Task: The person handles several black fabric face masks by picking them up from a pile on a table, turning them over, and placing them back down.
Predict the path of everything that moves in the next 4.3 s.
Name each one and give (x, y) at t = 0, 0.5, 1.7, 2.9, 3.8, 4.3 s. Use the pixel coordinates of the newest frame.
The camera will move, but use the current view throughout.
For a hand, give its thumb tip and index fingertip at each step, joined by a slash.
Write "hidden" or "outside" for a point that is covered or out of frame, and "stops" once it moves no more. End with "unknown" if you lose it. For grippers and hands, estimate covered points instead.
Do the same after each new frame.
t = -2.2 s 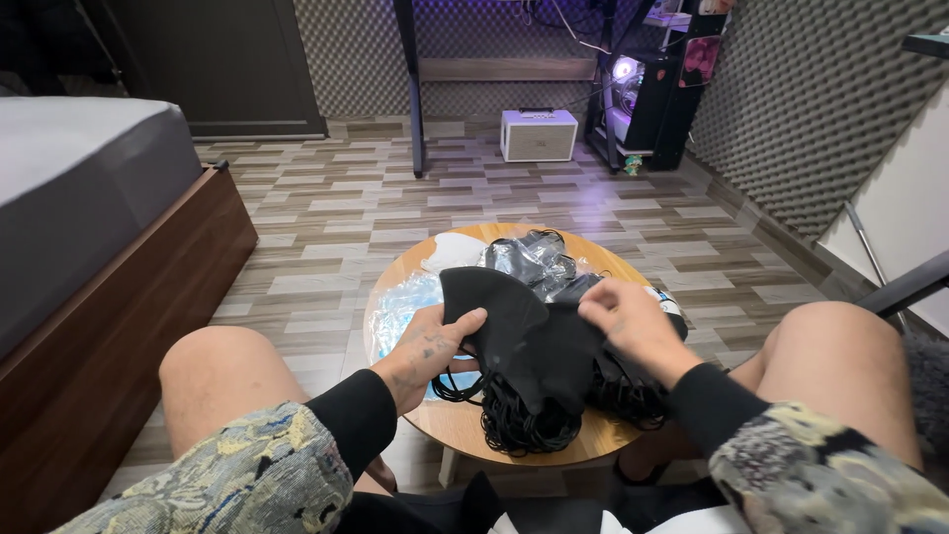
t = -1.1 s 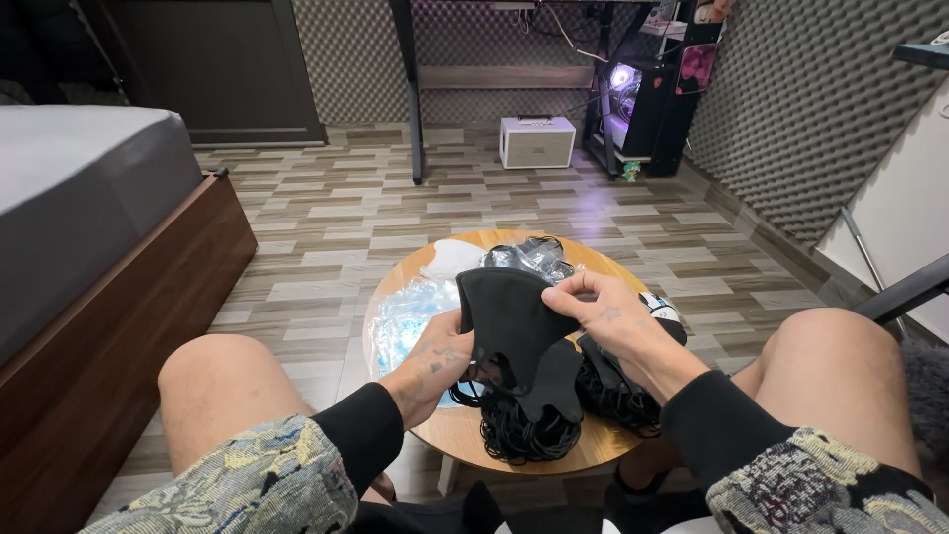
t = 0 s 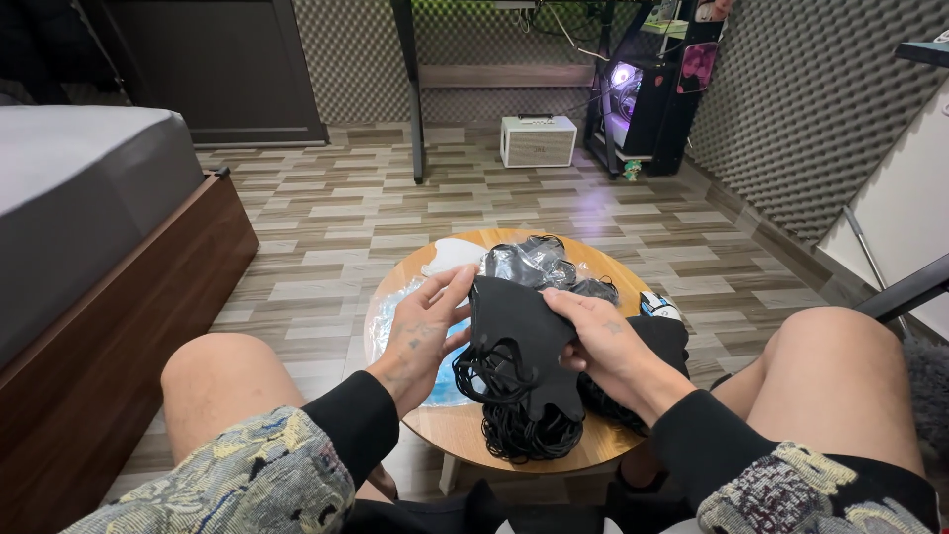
stack of black face masks: (515, 322) (515, 322) (499, 330) (473, 311) (496, 308) (500, 307)
black fabric face mask: (555, 389) (555, 389) (548, 380) (565, 335) (500, 308) (505, 310)
left hand: (476, 266)/(480, 268) (480, 258)/(488, 279) (486, 319)/(483, 321) (463, 297)/(460, 304) (490, 294)/(480, 293) (480, 282)/(485, 286)
right hand: (546, 296)/(529, 307) (547, 296)/(531, 301) (554, 372)/(570, 344) (600, 312)/(593, 302) (537, 295)/(549, 300) (528, 276)/(542, 275)

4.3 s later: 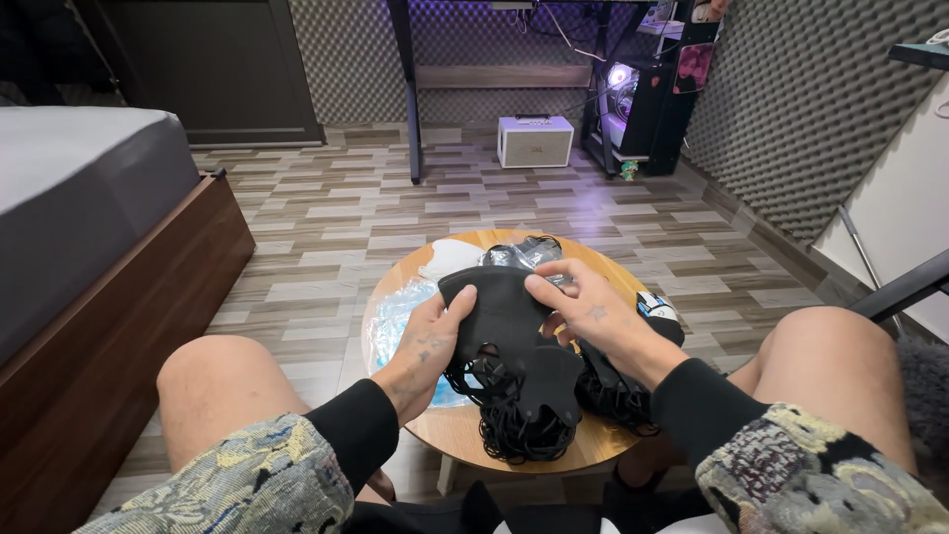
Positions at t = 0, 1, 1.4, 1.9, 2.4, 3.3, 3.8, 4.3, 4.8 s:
black fabric face mask: (549, 378) (549, 378) (549, 378) (549, 378) (549, 378) (549, 378) (549, 378) (543, 373) (547, 355)
left hand: (476, 284)/(481, 287) (456, 249)/(465, 243) (457, 245)/(476, 251) (503, 302)/(505, 318) (481, 302)/(484, 313) stops
right hand: (524, 278)/(538, 276) (539, 273)/(523, 271) (544, 274)/(528, 266) (566, 277)/(538, 285) (552, 365)/(563, 343) (562, 354)/(571, 351) (541, 381)/(556, 352) (550, 355)/(559, 344) (557, 324)/(556, 322)

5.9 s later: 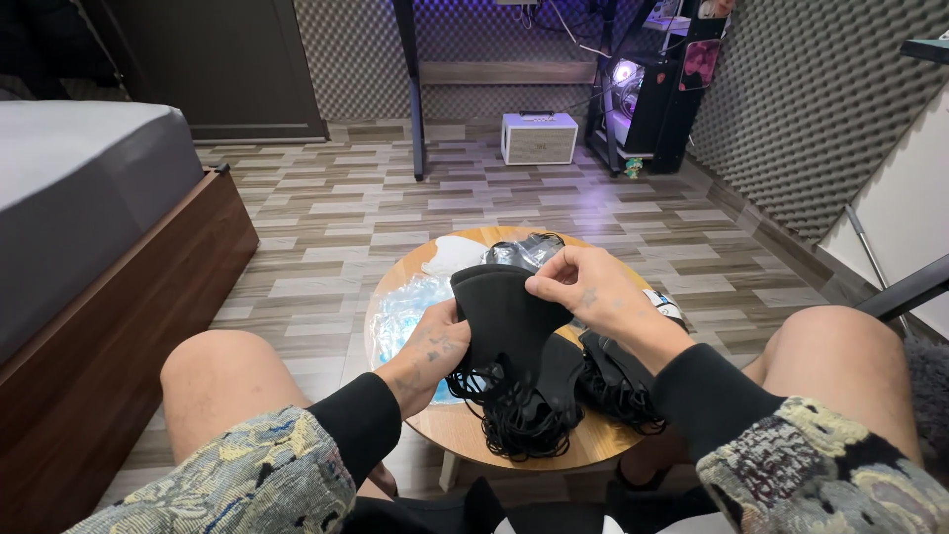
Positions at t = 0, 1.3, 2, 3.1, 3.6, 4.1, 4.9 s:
stack of black face masks: (501, 304) (512, 314) (519, 319) (502, 309) (503, 309) (504, 309) (479, 297)
black fabric face mask: hidden hidden hidden (545, 372) (550, 370) (553, 359) (610, 318)
left hand: (506, 300)/(504, 309) (479, 258)/(486, 260) (518, 304)/(523, 327) (495, 302)/(499, 316) (497, 301)/(501, 312) (497, 301)/(502, 314) (474, 286)/(476, 300)
right hand: (531, 288)/(538, 285) (536, 287)/(522, 306) (538, 281)/(526, 298) (549, 364)/(562, 332) (559, 350)/(572, 338) (566, 329)/(574, 332) (630, 284)/(623, 292)

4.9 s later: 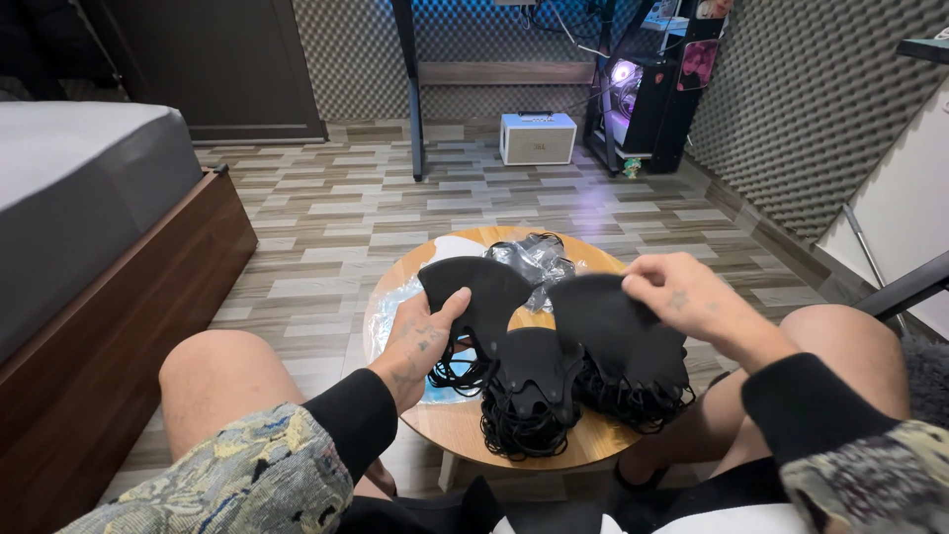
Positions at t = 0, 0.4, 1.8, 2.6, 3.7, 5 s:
stack of black face masks: (474, 297) (483, 294) (502, 306) (499, 316) (502, 297) (492, 298)
black fabric face mask: (605, 317) (512, 332) (507, 310) hidden hidden hidden
black fabric face mask: (531, 363) (531, 363) (531, 363) (531, 363) (531, 363) (543, 349)
left hand: (469, 286)/(471, 299) (483, 304)/(480, 311) (495, 280)/(501, 298) (461, 258)/(476, 264) (502, 293)/(501, 312) (491, 294)/(489, 309)
right hand: (624, 283)/(618, 291) (534, 303)/(527, 298) (520, 272)/(518, 284) (522, 288)/(511, 311) (566, 254)/(537, 283) (556, 334)/(566, 326)

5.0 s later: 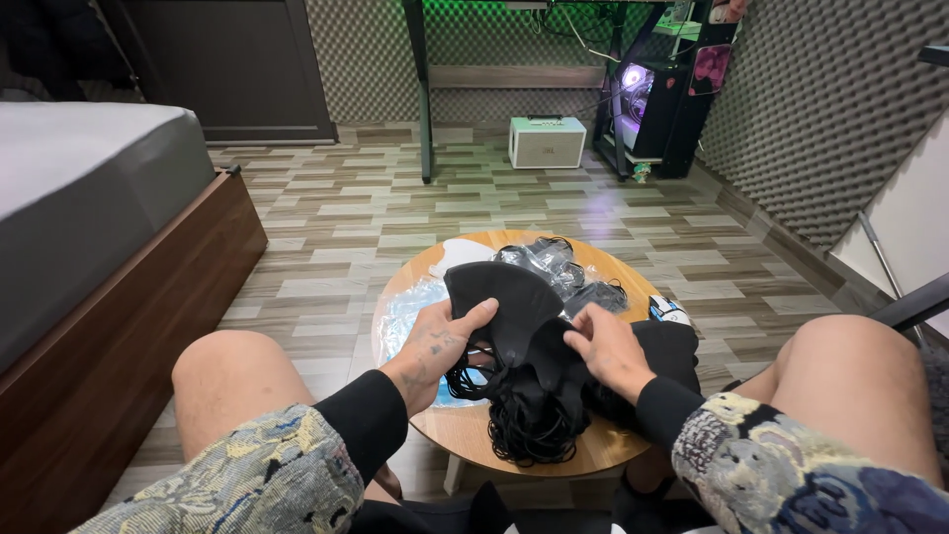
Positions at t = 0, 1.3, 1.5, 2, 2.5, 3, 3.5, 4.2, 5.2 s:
stack of black face masks: (503, 301) (503, 299) (512, 303) (515, 313) (522, 333) (516, 337) (495, 316) stops
black fabric face mask: (553, 353) (523, 309) (520, 309) (521, 317) hidden hidden hidden hidden hidden
black fabric face mask: hidden (558, 382) (558, 382) (558, 382) (558, 382) (558, 382) (558, 382) (543, 374) (601, 323)
left hand: (502, 297)/(499, 313) (503, 300)/(505, 321) (522, 306)/(519, 323) (515, 291)/(518, 315) (483, 275)/(495, 282) (459, 277)/(481, 289) (490, 300)/(482, 313) (480, 299)/(470, 310) (486, 302)/(478, 314)
right hand: (565, 338)/(575, 330) (553, 297)/(562, 297) (550, 293)/(562, 294) (541, 287)/(547, 284) (544, 302)/(530, 311) (541, 315)/(526, 324) (563, 304)/(554, 320) (563, 368)/(577, 346) (613, 300)/(611, 292)

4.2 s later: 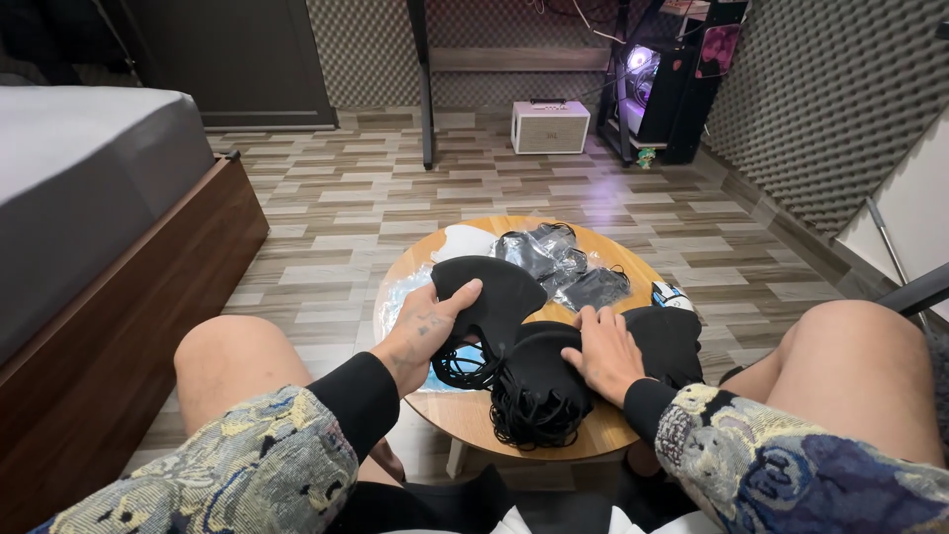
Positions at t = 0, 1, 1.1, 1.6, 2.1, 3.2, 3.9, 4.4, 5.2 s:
stack of black face masks: (489, 297) (491, 298) (492, 299) (498, 296) (515, 302) (522, 309) (525, 302) (529, 313) (544, 314)
black fabric face mask: (546, 357) (606, 305) (610, 335) (541, 319) (531, 305) (536, 308) hidden hidden hidden
left hand: (483, 282)/(472, 294) (489, 285)/(480, 298) (490, 286)/(481, 300) (508, 284)/(498, 291) (523, 290)/(516, 295) (522, 280)/(520, 288) (488, 246)/(503, 249) (533, 300)/(514, 299) (488, 308)/(467, 322)
right hand: (566, 352)/(580, 331) (617, 284)/(615, 276) (615, 305)/(617, 310) (554, 299)/(553, 296) (548, 286)/(554, 276) (541, 278)/(536, 297) (539, 279)/(535, 307) (540, 279)/(530, 285) (543, 291)/(551, 300)

